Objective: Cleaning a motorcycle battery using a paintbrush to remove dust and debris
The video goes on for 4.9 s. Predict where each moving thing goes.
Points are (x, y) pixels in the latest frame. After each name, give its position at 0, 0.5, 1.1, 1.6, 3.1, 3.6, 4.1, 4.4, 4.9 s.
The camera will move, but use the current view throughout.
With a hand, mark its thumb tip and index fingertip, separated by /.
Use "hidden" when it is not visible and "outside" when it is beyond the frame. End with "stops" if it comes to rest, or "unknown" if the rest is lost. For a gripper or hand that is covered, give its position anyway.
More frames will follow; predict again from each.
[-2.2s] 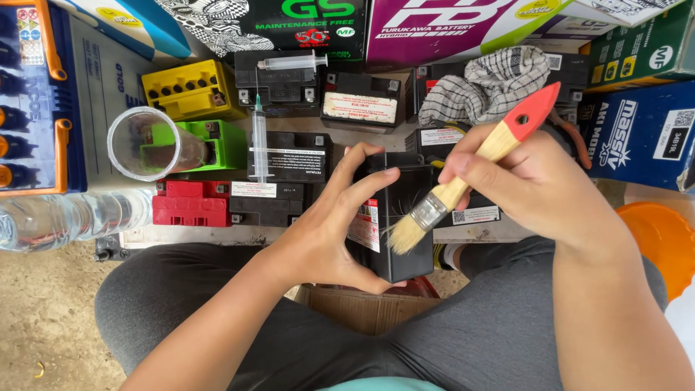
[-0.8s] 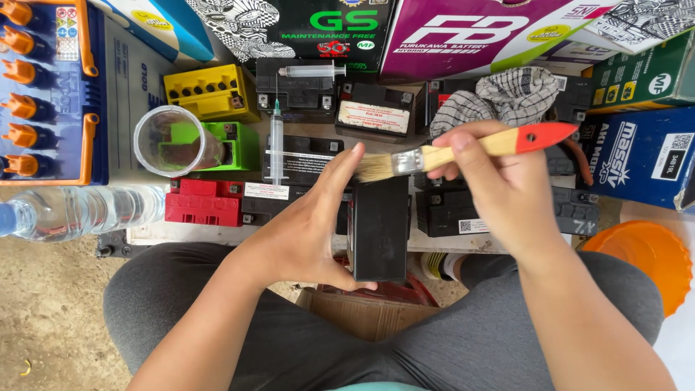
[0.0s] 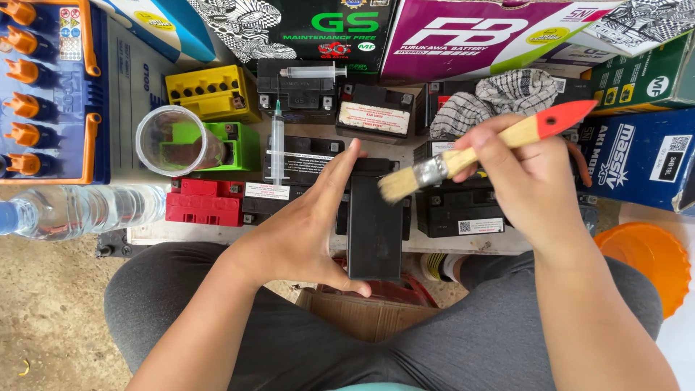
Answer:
black Yuasa motorcycle battery: (376, 222) (375, 222) (376, 221) (377, 221) (376, 221) (376, 222) (376, 223) (381, 221) (358, 200)
wooden paintbrush with red tip: (486, 151) (468, 172) (485, 150) (470, 166) (460, 146) (479, 139) (484, 142) (449, 149) (471, 149)
left hand: (367, 301)/(352, 143) (364, 299)/(357, 144) (368, 293)/(360, 145) (368, 293)/(361, 147) (368, 294)/(362, 147) (369, 295)/(361, 146) (372, 299)/(354, 150) (378, 289)/(362, 153) (357, 260)/(321, 113)
right hand: (476, 133)/(461, 145) (451, 168)/(440, 169) (475, 136)/(460, 145) (459, 160)/(446, 165) (433, 147)/(427, 177) (457, 135)/(442, 147) (460, 135)/(444, 146) (427, 152)/(424, 154) (445, 143)/(436, 147)

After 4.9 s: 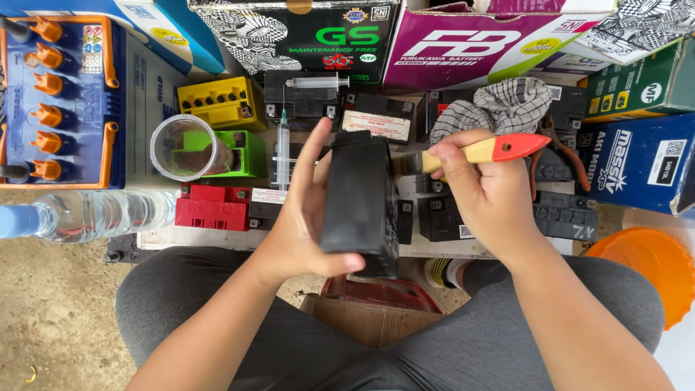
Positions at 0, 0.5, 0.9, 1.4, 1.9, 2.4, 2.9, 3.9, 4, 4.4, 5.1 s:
black Yuasa motorcycle battery: (361, 203) (321, 178) (341, 186) (359, 211) (368, 216) (374, 215) (390, 233) (407, 202) stops
wooden paintbrush with red tip: (469, 154) (458, 172) (453, 200) (505, 177) (522, 179) (549, 129) (425, 176) (448, 138) (448, 137) (542, 149) (497, 176)
left hand: (359, 260)/(326, 121) (242, 153)/(318, 131) (274, 152)/(344, 139) (322, 177)/(364, 148) (349, 185)/(374, 153) (365, 191)/(378, 149) (397, 210)/(395, 150) (416, 271)/(390, 144) stops
right hand: (444, 149)/(436, 153) (436, 171)/(426, 179) (441, 196)/(426, 201) (508, 158)/(486, 183) (522, 162)/(504, 182) (573, 149)/(562, 104) (430, 189)/(408, 163) (454, 140)/(437, 135) (450, 142)/(432, 134) (581, 126)/(523, 144) (478, 177)/(456, 184)

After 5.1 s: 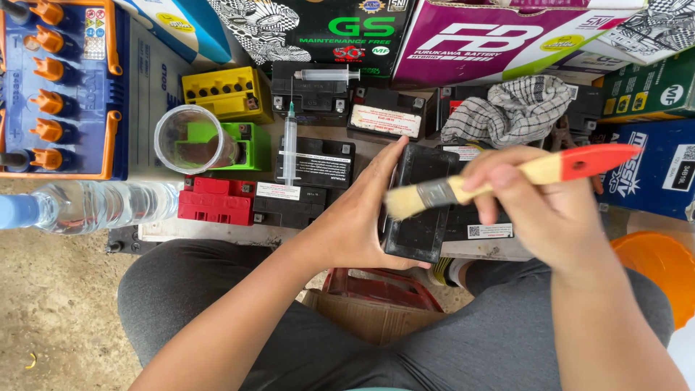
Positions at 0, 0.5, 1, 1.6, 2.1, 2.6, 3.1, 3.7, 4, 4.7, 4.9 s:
black Yuasa motorcycle battery: (419, 203) (418, 204) (415, 203) (417, 205) (417, 205) (417, 204) (416, 204) (417, 202) (418, 203) (382, 191) (359, 183)
wooden paintbrush with red tip: (513, 178) (501, 171) (503, 199) (471, 198) (494, 180) (581, 120) (526, 133) (546, 146) (520, 105) (428, 117) (422, 117)
left hand: (423, 271)/(403, 140) (421, 271)/(400, 140) (416, 267)/(399, 142) (420, 271)/(399, 142) (422, 274)/(400, 142) (422, 271)/(400, 139) (421, 271)/(400, 138) (422, 270)/(400, 139) (423, 269)/(401, 141) (368, 207)/(386, 183) (298, 169)/(358, 143)
right hand: (492, 178)/(469, 185) (491, 164)/(463, 176) (487, 186)/(471, 220) (458, 185)/(444, 216) (485, 170)/(462, 192) (571, 108)/(546, 109) (509, 125)/(495, 128) (533, 124)/(510, 153) (505, 97)/(492, 91) (423, 146)/(417, 102) (438, 158)/(412, 102)

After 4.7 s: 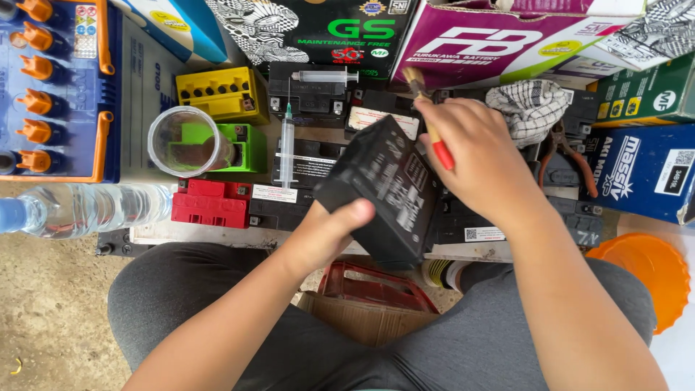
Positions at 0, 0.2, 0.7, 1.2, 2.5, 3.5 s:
black Yuasa motorcycle battery: (382, 193) (360, 185) (334, 173) (326, 170) (371, 186) (402, 173)
wooden paintbrush with red tip: (429, 119) (422, 119) (400, 119) (400, 120) (407, 112) (407, 112)
left hand: (370, 209)/(386, 185) (299, 171)/(359, 145) (245, 145)/(320, 124) (234, 136)/(313, 120) (309, 138)/(389, 140) (313, 171)/(346, 166)
right hand: (424, 148)/(418, 104) (437, 160)/(413, 104) (434, 157)/(389, 124) (408, 150)/(403, 121) (396, 249)/(377, 170) (401, 202)/(401, 143)

